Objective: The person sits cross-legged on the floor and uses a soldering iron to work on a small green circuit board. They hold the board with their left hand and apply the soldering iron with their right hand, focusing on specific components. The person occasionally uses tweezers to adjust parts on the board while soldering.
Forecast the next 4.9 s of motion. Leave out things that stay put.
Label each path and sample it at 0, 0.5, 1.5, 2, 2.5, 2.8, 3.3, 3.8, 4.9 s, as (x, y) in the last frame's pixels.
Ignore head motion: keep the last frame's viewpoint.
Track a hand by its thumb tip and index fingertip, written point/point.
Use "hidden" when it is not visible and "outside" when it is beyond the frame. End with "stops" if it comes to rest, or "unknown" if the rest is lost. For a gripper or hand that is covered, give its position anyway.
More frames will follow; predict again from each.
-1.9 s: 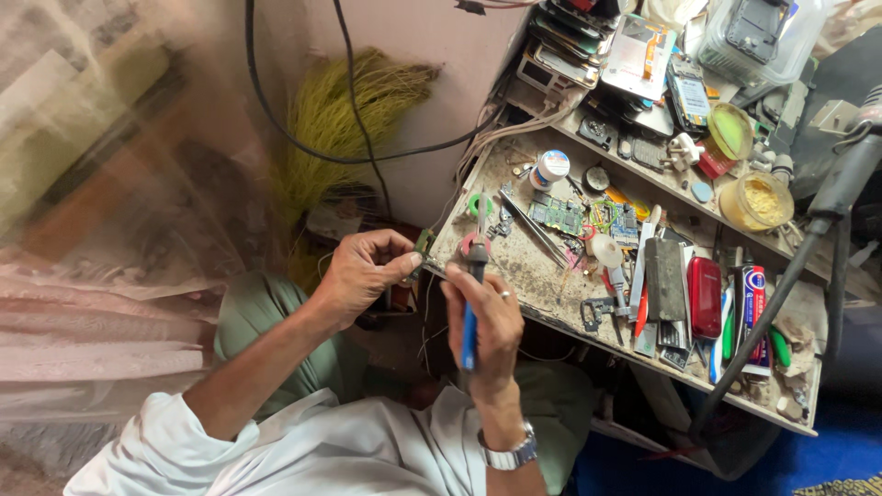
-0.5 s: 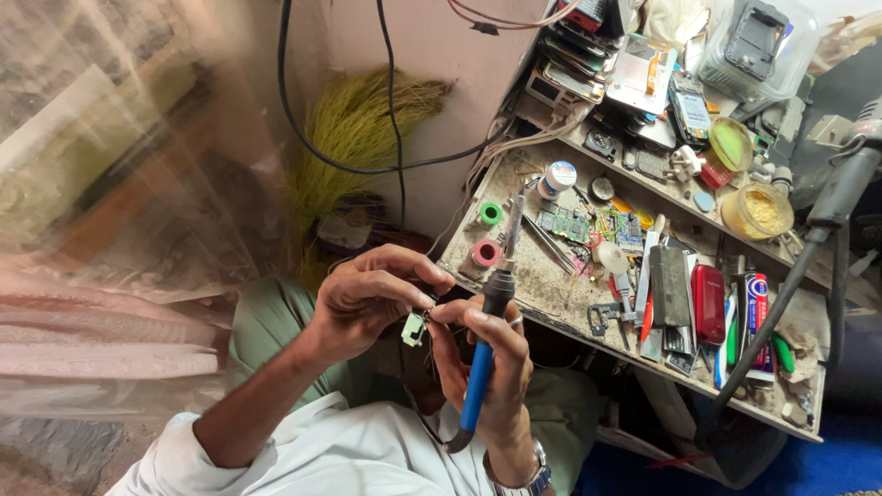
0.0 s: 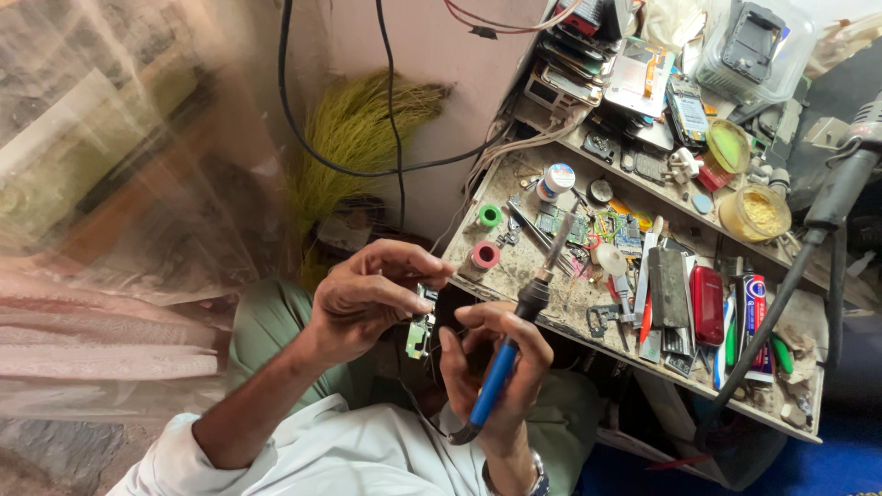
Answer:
blue soldering iron: (518, 331) (495, 361) stops
small green circuit board: (420, 328) (422, 319) (423, 335) (431, 341) (426, 344) (427, 343) (420, 342) (420, 345) (426, 349)
left hand: (415, 311)/(424, 311) (406, 314)/(425, 317) (396, 337)/(418, 327) (399, 351)/(418, 331) (407, 352)/(416, 327) (417, 361)/(418, 323) (420, 369)/(405, 308) (419, 371)/(401, 307) (418, 369)/(417, 322)
right hand: (444, 336)/(507, 315) (432, 363)/(485, 336) (445, 359)/(490, 337) (438, 365)/(486, 339) (438, 364)/(487, 342) (444, 363)/(489, 340) stops

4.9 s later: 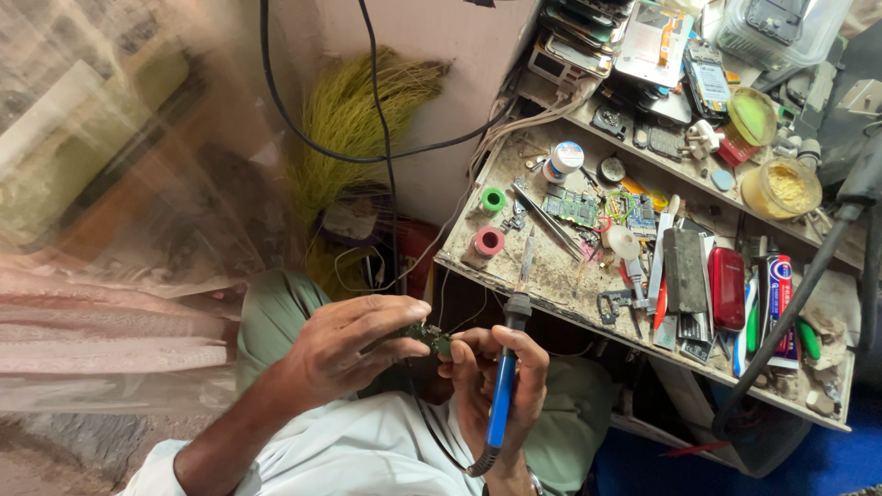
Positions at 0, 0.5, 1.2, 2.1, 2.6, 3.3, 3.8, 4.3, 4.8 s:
blue soldering iron: (509, 349) (507, 350) (508, 349) (509, 348) (509, 347) (517, 346) (520, 342) (518, 344) (535, 335)
small green circuit board: (430, 338) (435, 342) (436, 342) (436, 344) (437, 344) (432, 334) (442, 338) (445, 343) (437, 282)
left hand: (423, 359)/(420, 311) (423, 344)/(429, 319) (425, 339)/(425, 322) (426, 344)/(427, 325) (427, 342)/(427, 324) (426, 348)/(423, 290) (425, 357)/(429, 322) (422, 350)/(439, 328) (432, 286)/(436, 287)
right hand: (457, 352)/(500, 326) (453, 352)/(496, 327) (453, 351)/(496, 326) (456, 351)/(499, 326) (457, 350)/(499, 324) (465, 347)/(507, 325) (467, 345)/(507, 321) (464, 348)/(508, 322) (498, 345)/(525, 314)

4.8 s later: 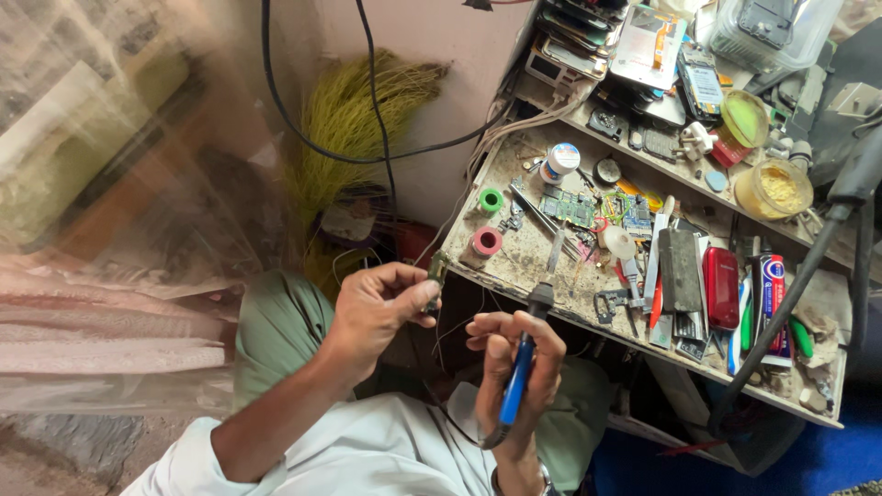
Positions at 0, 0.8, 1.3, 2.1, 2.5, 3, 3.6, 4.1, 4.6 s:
blue soldering iron: (531, 333) (531, 314) (523, 324) stops
small green circuit board: (434, 282) (430, 251) stops
left hand: (430, 286)/(433, 287) (427, 249)/(430, 257) stops
right hand: (494, 343)/(521, 313) (512, 305)/(519, 289) (503, 315)/(508, 299) (497, 317)/(503, 299) (497, 319)/(502, 300) stops

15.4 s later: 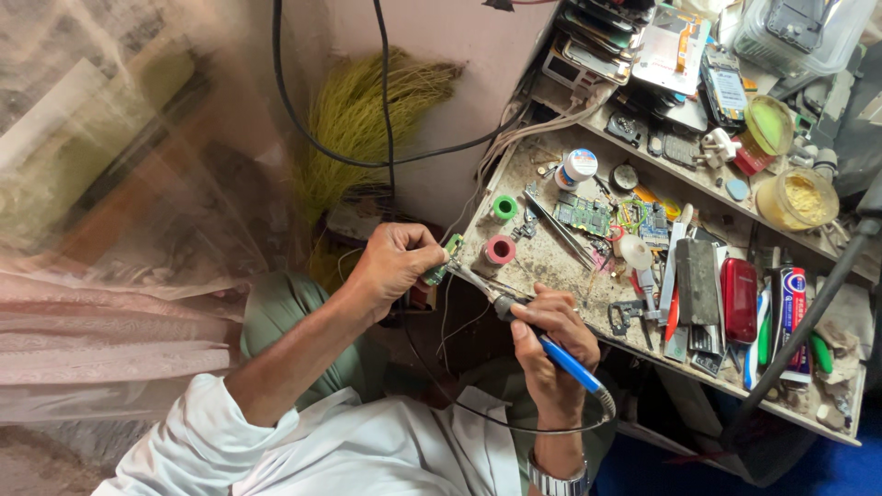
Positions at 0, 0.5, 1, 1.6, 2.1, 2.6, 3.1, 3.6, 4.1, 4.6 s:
blue soldering iron: (536, 333) (530, 333) (535, 332) (544, 330) (565, 340) (589, 348) (553, 348) (549, 355) (541, 359) (538, 364)
small green circuit board: (444, 259) (443, 258) (443, 259) (443, 256) (445, 251) (489, 296) (493, 336) (490, 336) (486, 336) (484, 342)
left hand: (445, 253)/(434, 265) (445, 252)/(435, 265) (444, 252)/(434, 264) (445, 249)/(435, 262) (444, 245)/(440, 256) (461, 304)/(472, 285) (473, 344)/(485, 330) (485, 353)/(476, 324) (481, 355)/(462, 329) (475, 358)/(455, 326)
right hand: (517, 322)/(516, 311) (510, 321)/(509, 307) (518, 320)/(515, 307) (524, 320)/(522, 305) (550, 331)/(551, 312) (570, 354)/(585, 315) (511, 349)/(538, 326) (508, 352)/(535, 331) (497, 359)/(528, 337) (499, 356)/(523, 342)

